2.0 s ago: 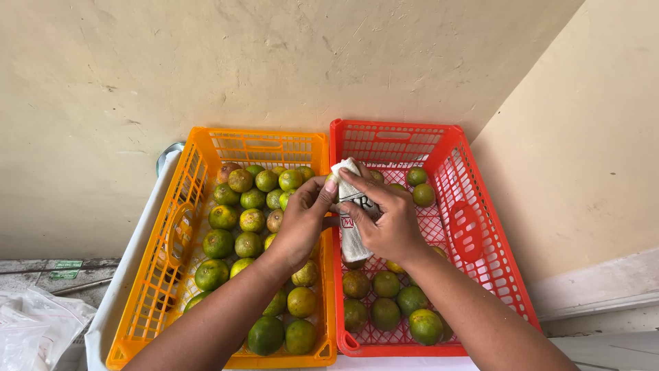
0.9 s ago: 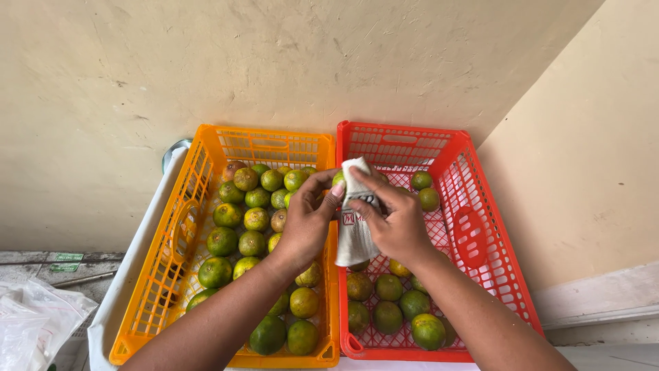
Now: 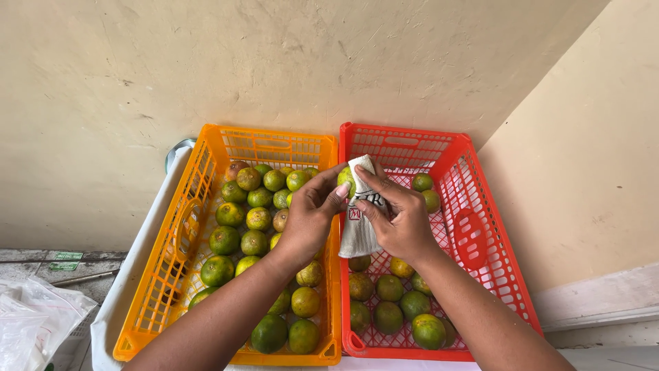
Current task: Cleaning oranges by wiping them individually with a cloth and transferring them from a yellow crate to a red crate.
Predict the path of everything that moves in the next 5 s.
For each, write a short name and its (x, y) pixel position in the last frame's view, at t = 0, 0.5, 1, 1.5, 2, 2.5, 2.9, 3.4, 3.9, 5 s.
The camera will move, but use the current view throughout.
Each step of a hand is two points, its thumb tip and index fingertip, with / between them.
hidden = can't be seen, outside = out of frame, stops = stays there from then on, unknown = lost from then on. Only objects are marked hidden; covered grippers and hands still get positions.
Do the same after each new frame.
green-yellow orange: (350, 182) (352, 188) (353, 192) (353, 194) (352, 188) (351, 188) (353, 189) (354, 190) (358, 196) (353, 189)
white printed cloth: (360, 209) (361, 219) (360, 219) (361, 221) (359, 216) (357, 219) (366, 228) (368, 227) (375, 226) (362, 218)
left hand: (350, 186)/(349, 162) (342, 183)/(347, 170) (338, 185)/(342, 176) (339, 183)/(345, 182) (336, 181)/(343, 178) (341, 184)/(348, 173) (346, 189)/(350, 176) (353, 190)/(355, 177) (357, 194)/(351, 181) (338, 184)/(352, 181)
right hand: (360, 203)/(357, 170) (361, 199)/(354, 169) (357, 202)/(353, 170) (357, 204)/(349, 177) (358, 206)/(352, 175) (354, 205)/(352, 171) (363, 198)/(358, 167) (367, 197)/(358, 167) (372, 190)/(354, 174) (355, 201)/(352, 167)

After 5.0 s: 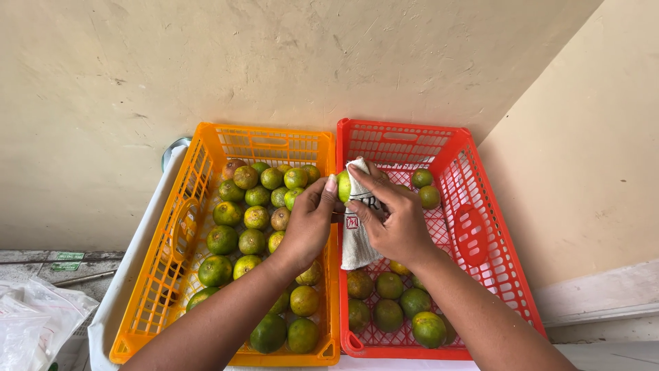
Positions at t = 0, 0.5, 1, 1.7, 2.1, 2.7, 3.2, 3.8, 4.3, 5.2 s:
white printed cloth: (358, 216) (356, 219) (358, 217) (361, 217) (360, 220) (366, 231) (367, 229) (358, 219) (365, 227) (362, 227)
left hand: (334, 182)/(349, 179) (331, 179)/(347, 186) (338, 183)/(348, 187) (355, 193)/(353, 172) (344, 184)/(351, 181) (356, 197)/(356, 171) (355, 200)/(355, 173) (333, 180)/(341, 181) (339, 186)/(344, 180) (350, 190)/(350, 188)
right hand: (352, 199)/(348, 165) (348, 206)/(344, 173) (350, 206)/(339, 177) (364, 190)/(356, 164) (355, 194)/(346, 170) (376, 182)/(359, 160) (372, 182)/(356, 160) (353, 203)/(348, 171) (359, 199)/(352, 169) (370, 186)/(357, 160)

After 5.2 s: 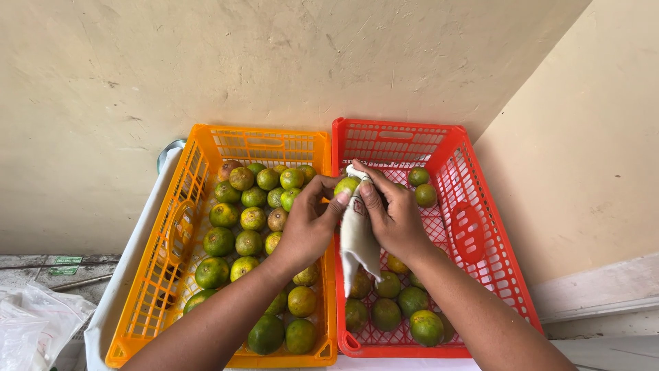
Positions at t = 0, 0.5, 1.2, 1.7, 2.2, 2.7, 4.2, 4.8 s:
left hand: (346, 190)/(346, 189) (336, 187)/(344, 199) (350, 198)/(350, 190) (350, 198)/(349, 195) (338, 193)/(345, 189) (344, 196)/(341, 187) (333, 180)/(341, 205) (343, 186)/(344, 188)
right hand: (365, 187)/(352, 160) (359, 189)/(347, 163) (365, 190)/(349, 168) (371, 185)/(352, 162) (343, 209)/(334, 182) (357, 194)/(347, 168) (346, 207)/(342, 174) (354, 195)/(346, 167)

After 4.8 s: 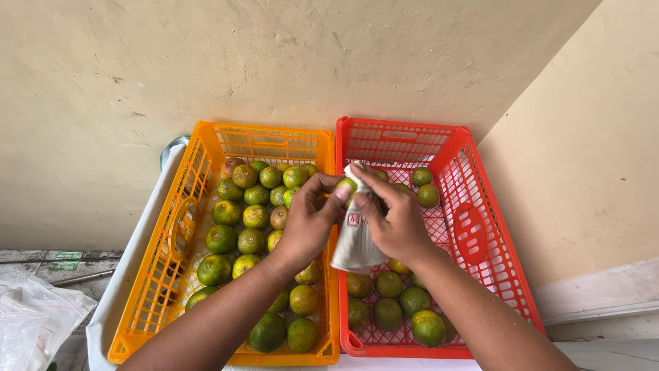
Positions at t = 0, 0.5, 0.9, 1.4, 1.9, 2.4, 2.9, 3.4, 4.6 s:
left hand: (347, 185)/(347, 187) (353, 192)/(351, 169) (349, 194)/(351, 173) (352, 193)/(354, 186) (351, 192)/(357, 183) (348, 197)/(353, 170) (350, 195)/(354, 179) (346, 191)/(344, 171) (351, 189)/(357, 181)

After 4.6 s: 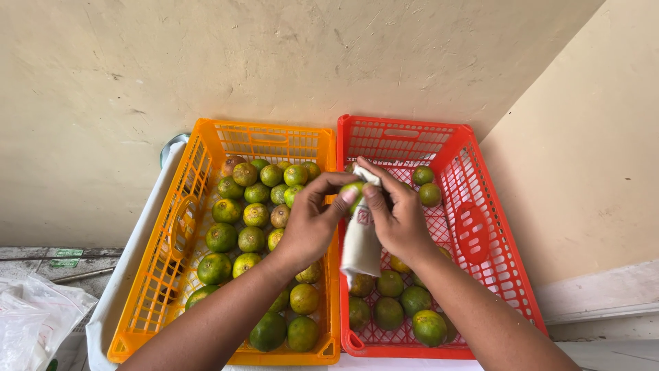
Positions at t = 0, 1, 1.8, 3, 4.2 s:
green-yellow orange: (354, 196) (363, 181) (353, 191) (361, 196) (358, 196)
white printed cloth: (361, 226) (368, 225) (363, 217) (374, 226) (374, 217)
left hand: (353, 187)/(358, 178) (360, 195)/(356, 172) (337, 180)/(349, 182) (361, 198)/(365, 185) (357, 196)/(360, 174)
right hand: (366, 188)/(358, 158) (373, 185)/(368, 154) (347, 200)/(344, 172) (374, 184)/(357, 162) (378, 181)/(355, 173)

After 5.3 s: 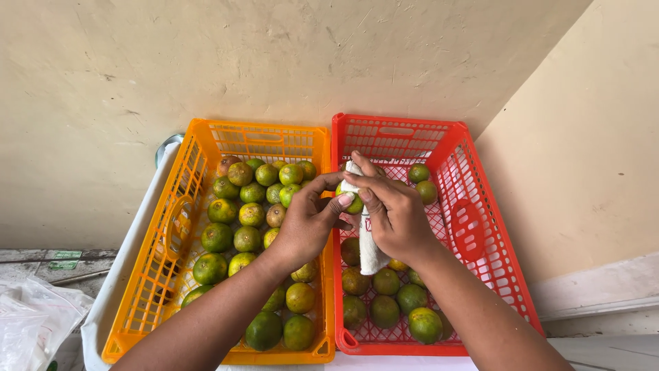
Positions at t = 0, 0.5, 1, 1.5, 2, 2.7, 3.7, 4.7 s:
green-yellow orange: (350, 198) (340, 184) (348, 185) (344, 194) (335, 179) (344, 179) (348, 193) (338, 183)
white printed cloth: (368, 221) (349, 210) (359, 218) (352, 216) (350, 212) (355, 217) (359, 221) (354, 211)
left hand: (348, 192)/(351, 173) (326, 171)/(342, 177) (352, 192)/(349, 181) (328, 172)/(347, 193) (339, 186)/(338, 158) (344, 188)/(343, 160) (339, 181)/(344, 170) (336, 183)/(340, 173)
right hand: (364, 189)/(342, 177) (354, 198)/(360, 147) (361, 183)/(352, 159) (346, 199)/(341, 172) (353, 191)/(344, 161) (352, 196)/(354, 157) (353, 198)/(350, 177) (342, 205)/(340, 171)

